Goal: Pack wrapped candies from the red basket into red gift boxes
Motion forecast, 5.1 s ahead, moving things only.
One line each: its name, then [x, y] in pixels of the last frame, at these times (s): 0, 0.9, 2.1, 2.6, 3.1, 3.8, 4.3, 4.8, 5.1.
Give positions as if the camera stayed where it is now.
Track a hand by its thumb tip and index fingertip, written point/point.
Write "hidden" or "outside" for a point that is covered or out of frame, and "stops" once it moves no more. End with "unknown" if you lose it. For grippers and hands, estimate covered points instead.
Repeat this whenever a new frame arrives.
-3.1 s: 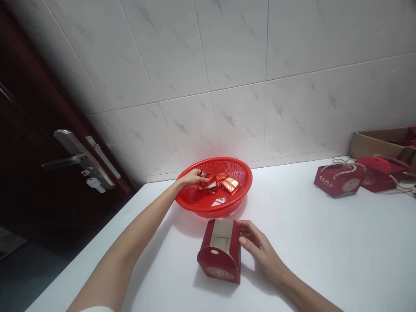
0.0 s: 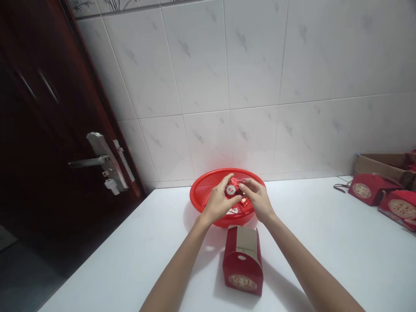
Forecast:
bunch of red wrapped candies: [233, 188] [235, 189] [244, 185] [245, 185] [244, 186] [244, 186] [242, 187] stops
left hand: [241, 196]/[235, 174] [234, 187]/[230, 187] [217, 199]/[224, 195] [224, 203]/[220, 200] [234, 207]/[238, 207] [232, 195]/[229, 195] [235, 189]/[231, 190] [237, 182]/[236, 180] [237, 181]/[237, 179]
right hand: [239, 183]/[240, 185] [238, 182]/[239, 186] [247, 177]/[250, 181] [246, 177]/[249, 181] stops

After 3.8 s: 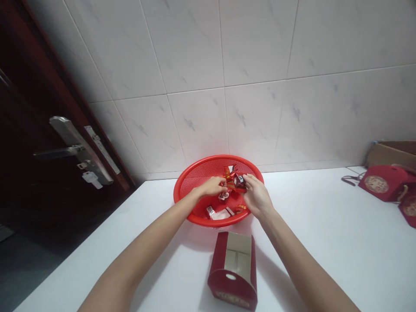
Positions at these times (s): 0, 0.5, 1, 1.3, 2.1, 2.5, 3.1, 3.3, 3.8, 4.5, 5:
red gift box with gold emblem: [233, 271] [233, 271] [233, 271] [233, 271] [233, 271] [233, 271] [233, 271] [233, 271] [230, 276] [206, 273] [201, 264]
bunch of red wrapped candies: [239, 182] [237, 182] [235, 181] [234, 182] [234, 183] [235, 181] [238, 178] [238, 197] [232, 246] [210, 239] [210, 229]
left hand: [227, 190]/[223, 190] [229, 183]/[225, 184] [231, 176]/[231, 173] [232, 175]/[232, 172] [234, 176]/[230, 178] [232, 165]/[235, 174] [229, 181]/[228, 169] [233, 209]/[232, 189] [235, 256]/[231, 266] [218, 285]/[205, 262] [199, 252]/[202, 242]
right hand: [239, 173]/[245, 176] [240, 172]/[245, 175] [240, 173]/[247, 176] [239, 173]/[246, 176] [237, 173]/[240, 178] [242, 171]/[245, 175] [246, 163]/[246, 166] [242, 176]/[239, 179] [224, 213]/[224, 217] [209, 207]/[210, 211] [212, 201]/[211, 205]

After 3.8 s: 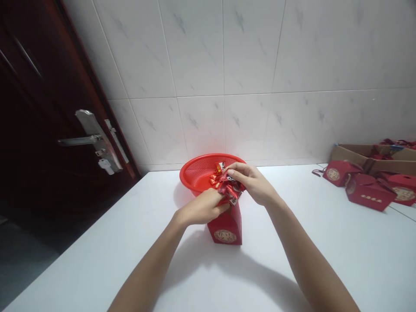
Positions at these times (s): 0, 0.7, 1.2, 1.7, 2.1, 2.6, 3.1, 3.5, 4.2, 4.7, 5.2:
red gift box with gold emblem: [226, 224] [210, 223] [206, 219] [210, 219] [221, 221] [222, 222] [231, 218] [237, 221] stops
bunch of red wrapped candies: [230, 188] [217, 187] [216, 185] [217, 183] [218, 194] hidden hidden hidden hidden hidden hidden
left hand: [230, 205]/[228, 209] [219, 220]/[211, 209] [207, 205]/[208, 201] [197, 199]/[198, 195] [208, 197]/[205, 201] [210, 195]/[217, 197] [217, 195]/[223, 197] [235, 201]/[231, 209] [243, 215]/[240, 217] [240, 220]/[242, 211] [234, 227]/[242, 215]
right hand: [226, 170]/[225, 176] [217, 168]/[216, 174] [219, 167]/[216, 173] [220, 166]/[218, 170] [215, 184]/[217, 191] [224, 192]/[221, 198] [240, 200]/[237, 188] [239, 203]/[241, 194] [244, 203]/[245, 202] [242, 204]/[239, 197] [246, 202]/[240, 196]

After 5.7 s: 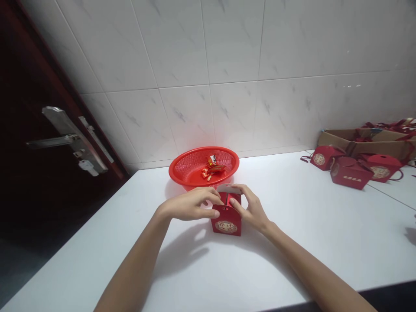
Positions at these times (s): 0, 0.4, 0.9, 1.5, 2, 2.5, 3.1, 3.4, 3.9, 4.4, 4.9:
red gift box with gold emblem: [227, 215] [225, 215] [222, 215] [222, 215] [223, 212] [225, 209] [225, 210] [225, 210] [226, 209] [226, 209] [249, 197]
left hand: [222, 214]/[225, 215] [219, 207]/[214, 208] [217, 207]/[210, 207] [222, 204]/[223, 202] [224, 201]/[227, 198] [225, 201]/[227, 198] [226, 201]/[227, 197] [225, 200]/[228, 195] [225, 201]/[228, 197] [226, 201]/[228, 198] [230, 200]/[229, 189]
right hand: [231, 198]/[230, 188] [231, 198]/[229, 191] [227, 206]/[228, 204] [223, 216]/[223, 197] [226, 215]/[225, 196] [227, 211]/[227, 198] [227, 212]/[226, 197] [227, 211]/[225, 195] [226, 211]/[225, 197] [225, 213]/[224, 198] [250, 202]/[246, 188]

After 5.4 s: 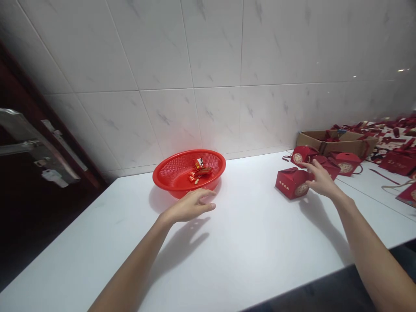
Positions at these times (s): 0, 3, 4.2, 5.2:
red gift box with gold emblem: [293, 183] [305, 174] stops
red gift box with cord handle: hidden [105, 264] [227, 216] [228, 212]
left hand: [216, 204]/[215, 194] [108, 198]/[102, 221] [232, 224]/[233, 210] [228, 221]/[226, 209]
right hand: [305, 178]/[297, 164] [234, 228]/[227, 223] unknown

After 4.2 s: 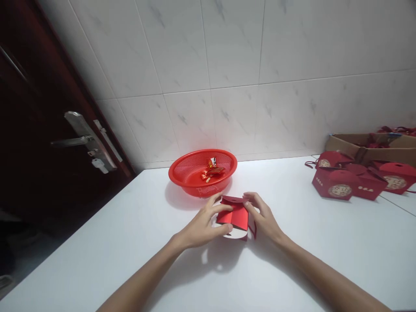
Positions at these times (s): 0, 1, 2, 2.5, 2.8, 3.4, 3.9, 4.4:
red gift box with cord handle: [233, 218] [234, 214] [237, 211] [233, 213] [229, 219] [223, 229] stops
left hand: [234, 227]/[237, 213] [231, 223]/[230, 210] [221, 212]/[232, 200] [223, 219]/[223, 187] [222, 218]/[219, 190] [192, 175]/[196, 175] [206, 188]/[219, 185] [200, 171]/[203, 171]

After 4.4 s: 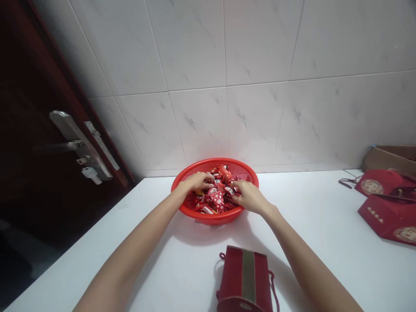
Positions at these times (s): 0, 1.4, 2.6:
left hand: [210, 186]/[214, 184] [229, 185]/[227, 188] [200, 177]/[205, 176]

